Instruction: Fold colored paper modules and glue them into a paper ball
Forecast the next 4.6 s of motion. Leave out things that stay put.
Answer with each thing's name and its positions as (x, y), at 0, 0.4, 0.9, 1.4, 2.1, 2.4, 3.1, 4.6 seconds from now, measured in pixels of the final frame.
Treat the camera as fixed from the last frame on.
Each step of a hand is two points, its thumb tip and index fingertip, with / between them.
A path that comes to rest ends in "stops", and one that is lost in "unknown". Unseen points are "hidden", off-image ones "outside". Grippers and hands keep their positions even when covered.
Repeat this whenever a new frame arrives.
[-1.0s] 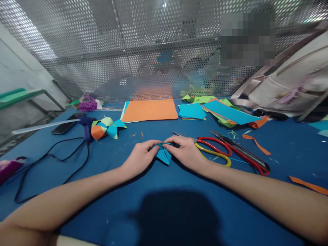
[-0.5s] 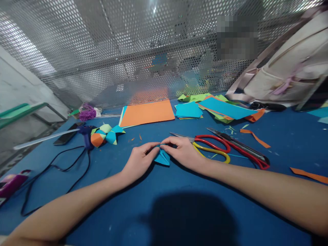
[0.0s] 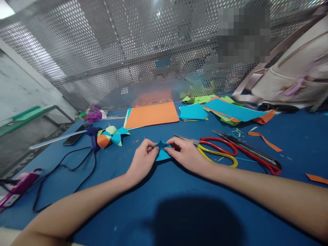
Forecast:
folded blue paper module: (162, 152) (163, 154) (164, 155) (164, 156) (165, 158) (166, 159) (164, 157) (164, 157)
left hand: (159, 146)/(156, 150) (159, 147)/(165, 149) (160, 149)/(164, 153) (159, 147)/(163, 153) (161, 151)/(164, 156) (163, 151)/(164, 158) (161, 150)/(162, 152) (159, 148)/(161, 151)

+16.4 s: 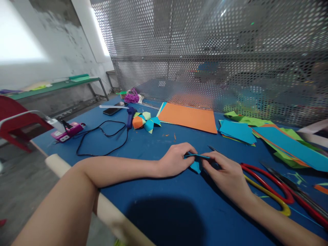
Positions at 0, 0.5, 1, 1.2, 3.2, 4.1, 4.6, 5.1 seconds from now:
folded blue paper module: (196, 162) (197, 160) (196, 160) (197, 159) (185, 152) (188, 150) (191, 152) (181, 147)
scissors with yellow and red handles: (252, 178) (252, 178) (252, 178) (252, 178) (261, 177) (313, 201) stops
red-handled scissors: (303, 202) (303, 202) (303, 202) (303, 202) outside outside outside outside
black and grey utility knife: (309, 197) (309, 197) (309, 197) (309, 197) outside outside outside outside
left hand: (192, 157)/(198, 158) (192, 158)/(195, 157) (193, 157)/(200, 158) (193, 155)/(199, 156) (189, 149)/(182, 146) (193, 149)/(185, 146) (196, 150)/(187, 146) (185, 145)/(179, 140)
right hand: (203, 159)/(199, 159) (202, 158)/(201, 162) (202, 159)/(202, 164) (203, 157)/(201, 157) (292, 198)/(286, 196) outside outside outside

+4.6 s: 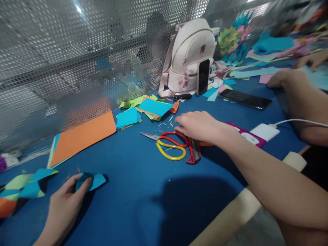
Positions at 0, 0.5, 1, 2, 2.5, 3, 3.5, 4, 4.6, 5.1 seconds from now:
folded blue paper module: (92, 181) (88, 181) (89, 180) (90, 182) (94, 185) (122, 164) (129, 164) (133, 169) (133, 174) (133, 176)
scissors with yellow and red handles: (164, 142) (164, 142) (163, 141) (168, 136) (163, 137) (167, 139) stops
left hand: (91, 177)/(89, 178) (87, 178)/(83, 176) (88, 179)/(86, 177) (89, 180)/(87, 180) (92, 182)/(91, 181) (119, 162)/(124, 160) (127, 162)/(130, 161) (125, 163)/(132, 163) (126, 164)/(132, 166) (127, 166)/(130, 170)
right hand: (177, 127)/(181, 128) (171, 143)/(172, 139) (170, 143)/(166, 142) (176, 136)/(173, 136) (161, 142)/(160, 138) (125, 166)/(132, 166) (130, 154)/(128, 159) (132, 157)/(131, 162) (132, 160)/(132, 165) (132, 162)/(134, 168)

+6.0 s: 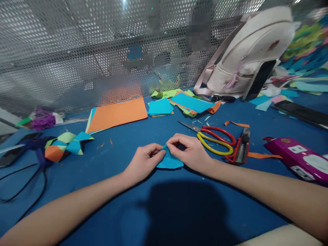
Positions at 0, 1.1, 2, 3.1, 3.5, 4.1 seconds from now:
folded blue paper module: (170, 159) (166, 156) (169, 163) (160, 146) (156, 144) (159, 146)
left hand: (166, 151)/(167, 155) (165, 150)/(162, 153) (166, 155)/(164, 161) (157, 142)/(149, 148) (156, 139)/(147, 145) (157, 143)/(151, 147)
right hand: (169, 145)/(169, 149) (166, 147)/(163, 149) (165, 149)/(166, 155) (172, 138)/(167, 139) (179, 140)/(172, 142) (168, 144)/(171, 147)

